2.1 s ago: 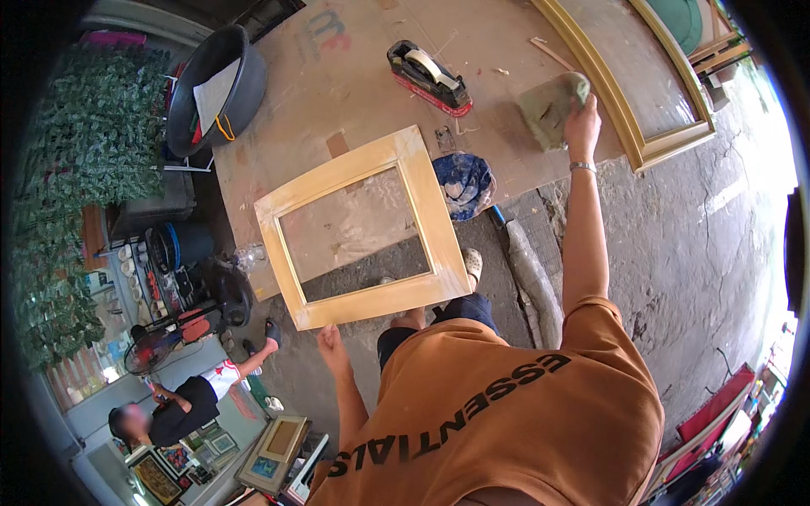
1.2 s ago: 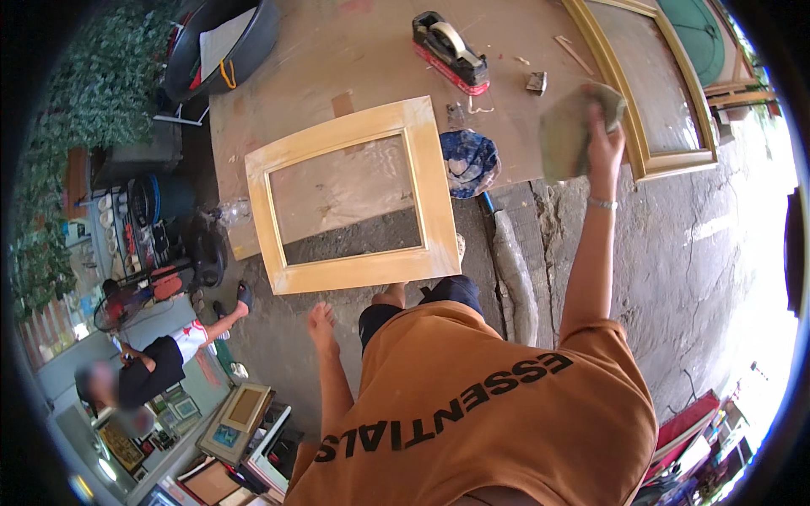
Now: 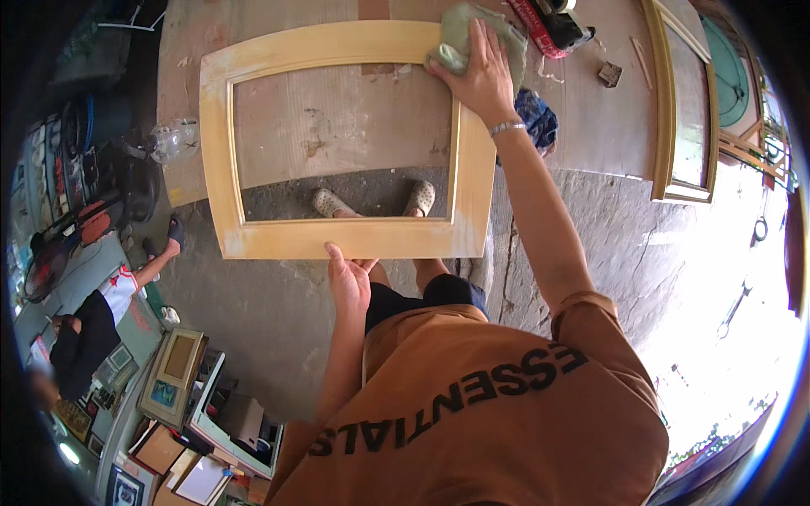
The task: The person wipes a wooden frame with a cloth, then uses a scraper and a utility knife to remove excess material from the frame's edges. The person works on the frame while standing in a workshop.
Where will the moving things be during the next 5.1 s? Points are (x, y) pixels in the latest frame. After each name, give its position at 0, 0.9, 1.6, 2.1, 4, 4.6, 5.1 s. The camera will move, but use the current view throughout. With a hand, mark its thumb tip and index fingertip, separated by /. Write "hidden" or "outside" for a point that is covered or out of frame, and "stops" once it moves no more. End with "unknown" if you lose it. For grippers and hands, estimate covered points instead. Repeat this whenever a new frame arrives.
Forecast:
green cloth: (481, 46) (458, 238) (372, 233) (471, 224) (244, 203) (236, 133) (243, 168)
light yellow wooden frame: (344, 144) (343, 153) (338, 163) (335, 160) (301, 162) (302, 140) (308, 137)
left hand: (326, 248)/(344, 226) (330, 246)/(352, 230) (283, 244)/(311, 231) (288, 240)/(319, 230) (232, 249)/(259, 231) (241, 242)/(270, 233) (229, 241)/(232, 236)
right hand: (437, 72)/(473, 28) (431, 266)/(446, 226) (369, 265)/(365, 236) (440, 239)/(460, 217) (233, 190)/(221, 158) (230, 163)/(218, 123) (240, 196)/(223, 155)

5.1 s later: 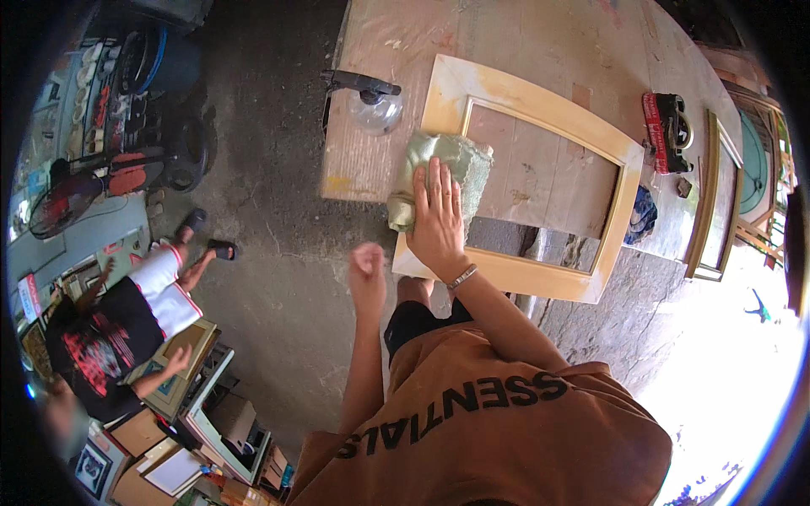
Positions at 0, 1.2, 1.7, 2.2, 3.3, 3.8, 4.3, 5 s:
green cloth: (440, 180) (567, 122) (584, 132) (508, 117) (467, 123) (473, 100) (474, 89) (443, 165)
light yellow wooden frame: (529, 183) (522, 183) (509, 179) (511, 177) (514, 173) (513, 168) (511, 158) (500, 181)
left hand: (378, 245)/(372, 240) (431, 139)/(436, 95) (429, 143)/(437, 99) (428, 144)/(433, 98) (423, 142)/(432, 96) (417, 124)/(427, 93) (414, 118)/(420, 81) (425, 143)/(430, 85)
right hand: (417, 205)/(426, 158) (527, 133)/(547, 102) (576, 161)/(582, 125) (494, 138)/(493, 115) (440, 151)/(446, 112) (441, 127)/(455, 90) (441, 109)/(460, 67) (406, 180)/(422, 139)

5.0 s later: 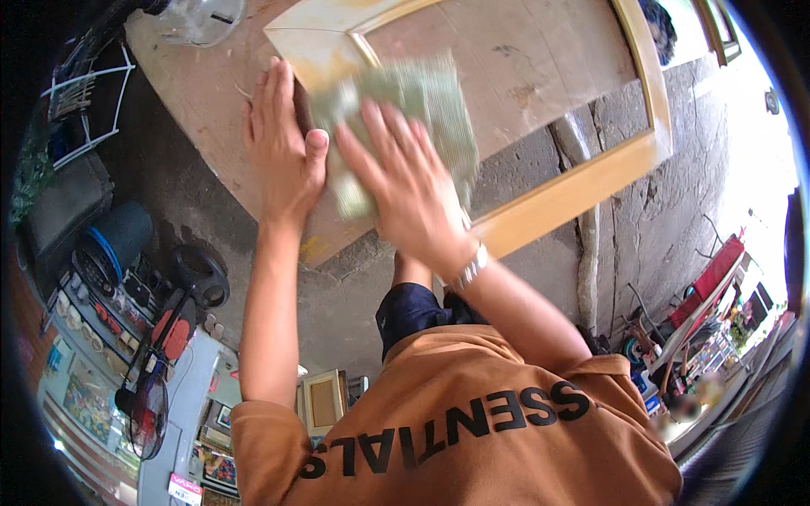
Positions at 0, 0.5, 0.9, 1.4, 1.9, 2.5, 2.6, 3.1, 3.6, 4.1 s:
green cloth: (399, 133) (523, 203) (580, 181) (450, 272) (564, 193) (605, 175) (526, 208) (552, 196) (588, 175) (463, 188)
light yellow wooden frame: (487, 101) (514, 134) (501, 151) (504, 158) (492, 158) (496, 157) (501, 156) (501, 150) (507, 139) (494, 110)
left hand: (350, 138)/(292, 64) (368, 127)/(308, 59) (370, 130)/(312, 61) (372, 130)/(316, 60) (364, 131)/(297, 64) (370, 132)/(313, 60) (373, 131)/(316, 59) (370, 132)/(312, 60) (367, 132)/(303, 59) (366, 133)/(301, 61)
right hand: (373, 186)/(345, 130) (503, 220)/(519, 183) (542, 206)/(556, 173) (440, 311)/(424, 287) (526, 219)/(542, 184) (569, 195)/(586, 165) (495, 238)/(507, 200) (510, 210)/(527, 181) (544, 191)/(570, 163) (430, 189)/(432, 135)

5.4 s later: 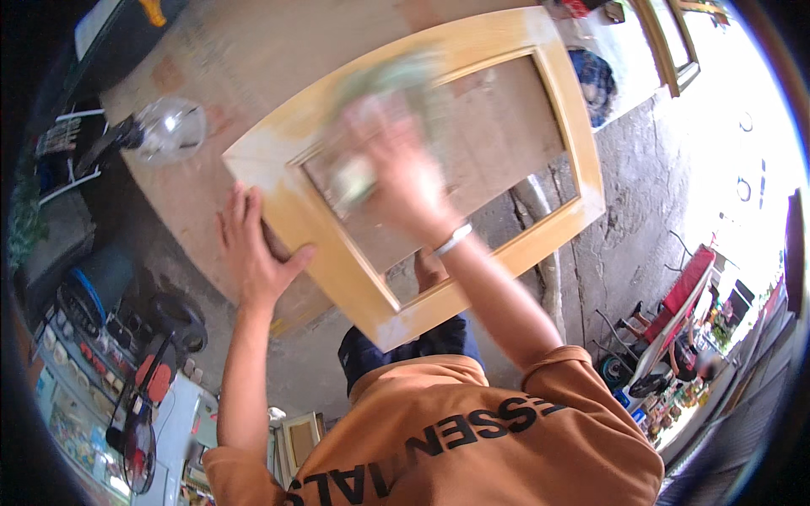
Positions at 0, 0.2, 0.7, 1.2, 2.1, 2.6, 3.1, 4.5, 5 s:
green cloth: (383, 126) (411, 92) (565, 129) (554, 91) (584, 196) (561, 121) (510, 244) (518, 246) (531, 234)
left hand: (317, 245)/(255, 189) (312, 247)/(249, 190) (304, 258)/(237, 200) unknown
right hand: (386, 164)/(360, 113) (402, 134)/(371, 95) (561, 164)/(551, 120) (545, 128)/(544, 77) (568, 231)/(571, 193) (570, 150)/(559, 115) (517, 278)/(509, 253) (514, 276)/(516, 241) (519, 267)/(526, 229)

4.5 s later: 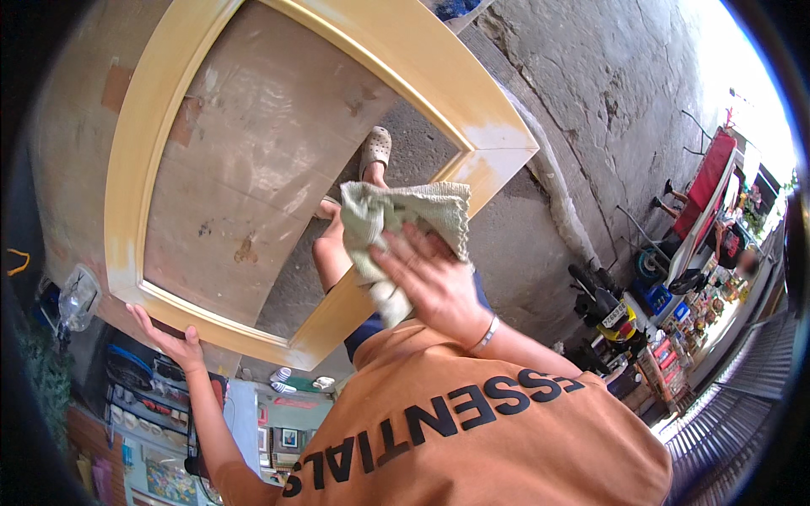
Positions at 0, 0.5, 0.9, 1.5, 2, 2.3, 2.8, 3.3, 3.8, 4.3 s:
green cloth: (402, 238) (416, 217) (484, 167) (566, 123) (389, 3) (193, 18) (202, 292) (546, 166) (563, 370) (648, 296)
light yellow wooden frame: (291, 175) (290, 173) (283, 172) (285, 164) (272, 178) (294, 182) (283, 181) (277, 147) (259, 197) (259, 197)
left hand: (192, 326)/(135, 307) (194, 329)/(135, 310) (194, 327)/(136, 307) (196, 317)/(139, 299) (203, 313)/(144, 297) (204, 308)/(142, 294) (177, 329)/(136, 301) (187, 295)/(140, 291) (388, 441)/(424, 376) (595, 344)/(578, 318)
right hand: (410, 275)/(389, 240) (415, 262)/(395, 222) (451, 223)/(457, 175) (566, 129)/(564, 112) (389, 64)/outside (194, 80)/(143, 53) (237, 328)/(202, 324) (535, 191)/(533, 165) (663, 356)/(648, 335) (701, 277)/(686, 265)

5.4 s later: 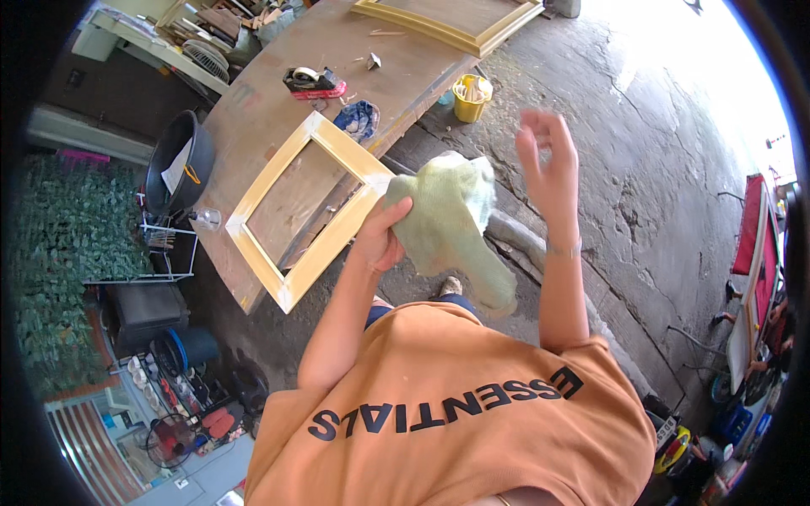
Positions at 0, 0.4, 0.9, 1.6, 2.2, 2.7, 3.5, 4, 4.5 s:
green cloth: (449, 221) (422, 237) (350, 262) (278, 274) (254, 239) (240, 225) (265, 185) (285, 162) (322, 112)
left hand: (409, 202)/(426, 184) (401, 231)/(402, 218) (319, 256)/(309, 248) (246, 284)/(249, 281) (232, 235)/(236, 222) (218, 239)/(222, 223) (247, 236)/(228, 222) stops
right hand: (491, 158)/(511, 124) (446, 253)/(458, 239) (375, 258)/(370, 240) (293, 286)/(272, 264) (265, 256)/(249, 235) (248, 241)/(235, 222) (269, 193)/(260, 180) (288, 176)/(287, 167) (325, 118)/(318, 109)

